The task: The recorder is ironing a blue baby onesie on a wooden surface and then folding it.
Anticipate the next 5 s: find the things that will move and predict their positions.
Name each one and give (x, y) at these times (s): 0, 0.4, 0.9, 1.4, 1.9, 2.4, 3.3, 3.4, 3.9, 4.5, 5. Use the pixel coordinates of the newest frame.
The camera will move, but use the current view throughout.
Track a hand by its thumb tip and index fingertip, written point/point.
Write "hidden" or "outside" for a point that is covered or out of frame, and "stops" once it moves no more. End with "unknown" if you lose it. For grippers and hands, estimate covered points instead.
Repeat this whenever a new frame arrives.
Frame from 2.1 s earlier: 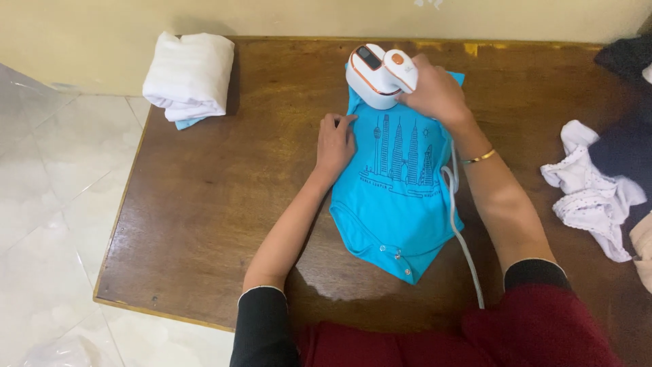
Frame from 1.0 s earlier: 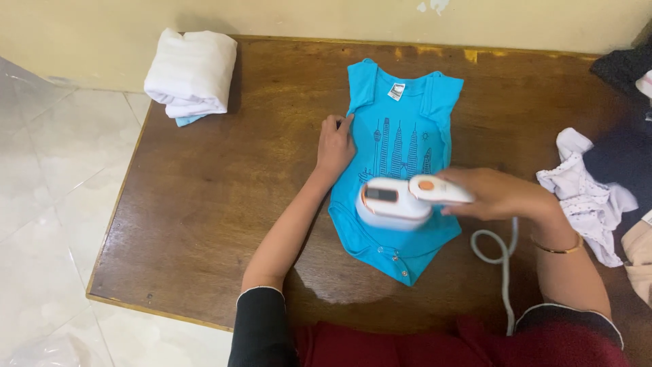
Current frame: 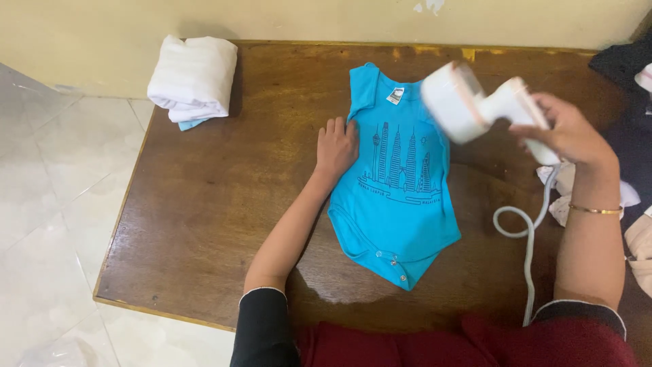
blue baby onesie: (396, 173) (396, 173) (396, 173) (396, 167) (401, 142) (409, 146) (404, 194) (400, 188) (395, 175) (401, 168) (401, 169)
white handheld steam iron: (483, 107) (538, 84) stops
left hand: (355, 131)/(351, 121) (356, 132)/(351, 123) (415, 248)/(403, 228) (397, 249)/(398, 245) (405, 181)/(407, 153) (386, 204)/(403, 171) (353, 211)/(361, 204) (356, 170)/(360, 160) (358, 132)/(351, 121) (366, 148)/(371, 130) (355, 165)/(343, 158)
right hand: (516, 129)/(515, 109) (557, 102)/(556, 98) (556, 109)/(561, 108) (562, 92)/(573, 73) (416, 197)/(413, 151) (436, 196)/(428, 184) (457, 212)/(442, 204) (447, 158)/(438, 157) (441, 135)/(445, 110) (463, 150)/(436, 143) (439, 156)/(440, 138)

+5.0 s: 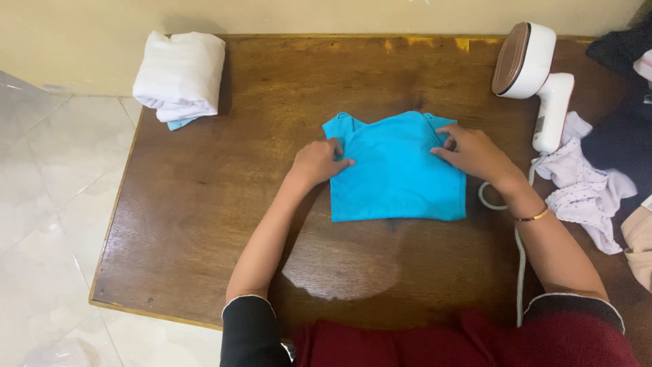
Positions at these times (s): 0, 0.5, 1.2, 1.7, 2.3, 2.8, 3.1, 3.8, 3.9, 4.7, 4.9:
blue baby onesie: (396, 168) (394, 168) (395, 165) (395, 167) (400, 179) (410, 170) (386, 154) stops
white handheld steam iron: (538, 75) (538, 75) (538, 75) (538, 75) (538, 75) (538, 75) (538, 75) (541, 77) (529, 80) (404, 194) (407, 176)
left hand: (350, 163)/(338, 156) (340, 153)/(337, 140) (340, 152)/(353, 127) (376, 223)/(382, 206) (381, 223)/(392, 211) (382, 188)/(385, 160) (374, 166)/(377, 135) (361, 145)/(354, 137) (357, 142)/(354, 140) (351, 139)/(354, 134) (351, 139)/(353, 134)
right hand: (436, 152)/(437, 134) (452, 148)/(450, 138) (454, 144)/(443, 136) (437, 205)/(434, 192) (423, 154)/(416, 144) (453, 143)/(432, 130) (525, 86)/(523, 73) (545, 98)/(554, 85) (538, 102)/(564, 80) (439, 206)/(429, 171) (443, 192)/(433, 158)

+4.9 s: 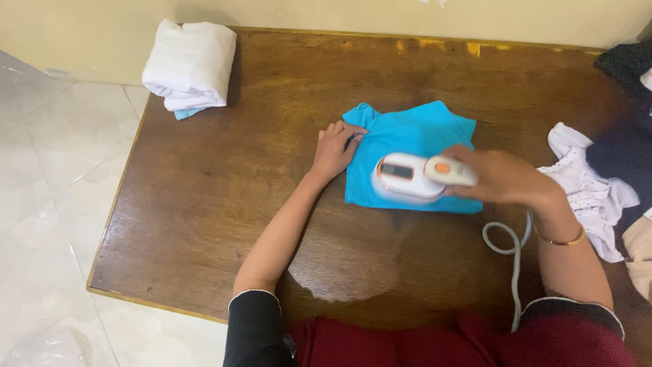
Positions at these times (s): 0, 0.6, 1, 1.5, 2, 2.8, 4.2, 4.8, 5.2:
blue baby onesie: (412, 146) (412, 146) (412, 146) (412, 146) (412, 146) (426, 141) (438, 178) (434, 191) (439, 181)
white handheld steam iron: (420, 176) (468, 170) (412, 162) (418, 165) (414, 176) (476, 157) (463, 126) (430, 157) (452, 142)
left hand: (361, 138)/(364, 133) (363, 136)/(365, 129) (362, 136)/(367, 132) (363, 138)/(365, 134) (363, 139)/(365, 134) (411, 193)/(408, 181) (414, 237)/(433, 224) (416, 236)/(432, 219) (403, 220)/(408, 202)
right hand: (454, 194)/(445, 160) (515, 192)/(498, 153) (438, 185)/(436, 144) (450, 182)/(445, 147) (449, 192)/(441, 156) (518, 181)/(511, 144) (489, 142)/(503, 101) (457, 170)/(458, 129) (479, 160)/(486, 119)

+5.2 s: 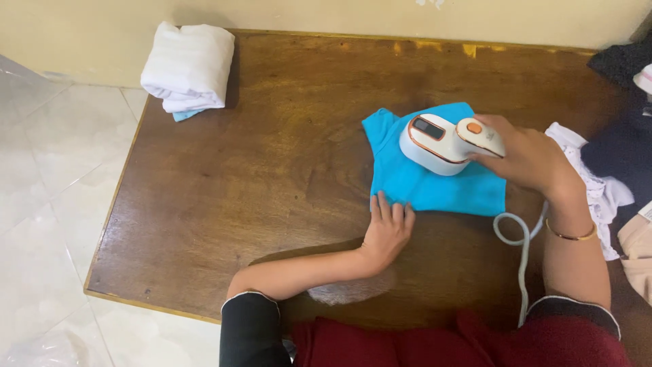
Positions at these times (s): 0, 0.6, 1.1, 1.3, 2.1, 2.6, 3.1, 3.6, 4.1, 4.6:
blue baby onesie: (436, 178) (436, 142) stops
white handheld steam iron: (448, 143) (427, 161) (411, 176) (416, 147) (434, 142) (462, 163) (481, 170) (481, 127) (472, 171) (494, 164)
left hand: (401, 221)/(406, 203) (433, 255)/(427, 217) (435, 256)/(428, 218) (433, 256)/(426, 218) (435, 256)/(428, 220) (438, 252)/(430, 212) (405, 186)/(407, 154) (401, 181)/(391, 147) (397, 180)/(389, 144) (391, 176)/(387, 140)
right hand: (475, 160)/(481, 120) (460, 179)/(452, 141) (455, 167)/(457, 129) (451, 161)/(456, 122) (461, 157)/(463, 118) (503, 178)/(495, 140) (526, 190)/(510, 144) (513, 148)/(517, 95) (519, 192)/(498, 151) (534, 179)/(531, 121)

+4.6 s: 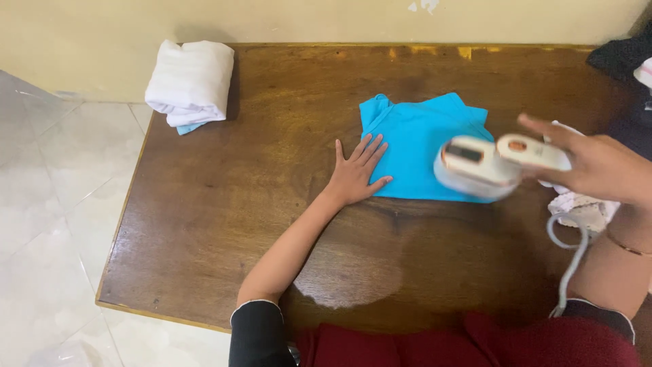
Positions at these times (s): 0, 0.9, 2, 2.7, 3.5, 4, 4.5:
white handheld steam iron: (493, 164) (496, 126) (441, 178) (437, 168) (432, 166) (421, 169) (409, 170)
left hand: (391, 179)/(385, 143) (388, 170)/(385, 138) (374, 160)/(373, 135) (369, 157)/(373, 134) (358, 158)/(370, 138) (356, 153)/(369, 137) (361, 157)/(371, 136)
right hand: (533, 178)/(528, 120) (533, 152)/(539, 92) (488, 202)/(477, 147) (483, 183)/(482, 159) (475, 179)/(479, 157) (463, 185)/(468, 163) (446, 184)/(455, 170)

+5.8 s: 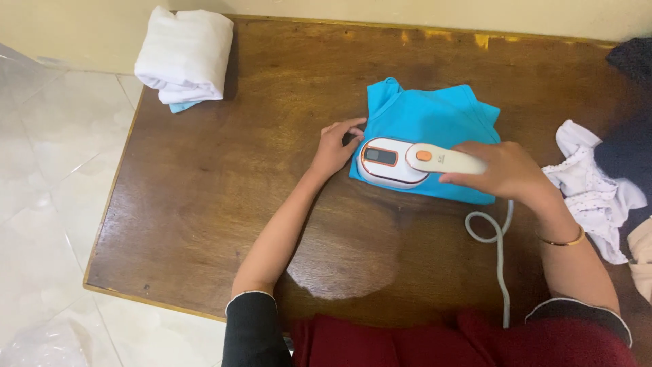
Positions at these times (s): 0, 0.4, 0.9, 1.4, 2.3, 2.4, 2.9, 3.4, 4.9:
blue baby onesie: (430, 135) (430, 135) (430, 135) (430, 135) (436, 118) (415, 115) (402, 115) (400, 120) (421, 152)
white handheld steam iron: (407, 163) (418, 178) (450, 115) (444, 116) (572, 70) (573, 70) (567, 75) (598, 77) (598, 77)
left hand: (362, 140)/(365, 121) (360, 140)/(364, 120) (369, 144)/(368, 116) (368, 142)/(372, 119) (360, 136)/(367, 124) (336, 129)/(341, 113) (415, 199)/(424, 176) (385, 162)/(399, 152) outside
right hand: (445, 179)/(456, 159) (463, 187)/(466, 163) (480, 132)/(500, 116) (468, 133)/(488, 121) (623, 77)/(605, 83) (626, 77)/(600, 87) (599, 93)/(597, 124) (451, 170)/(460, 127) (461, 152)/(464, 109)

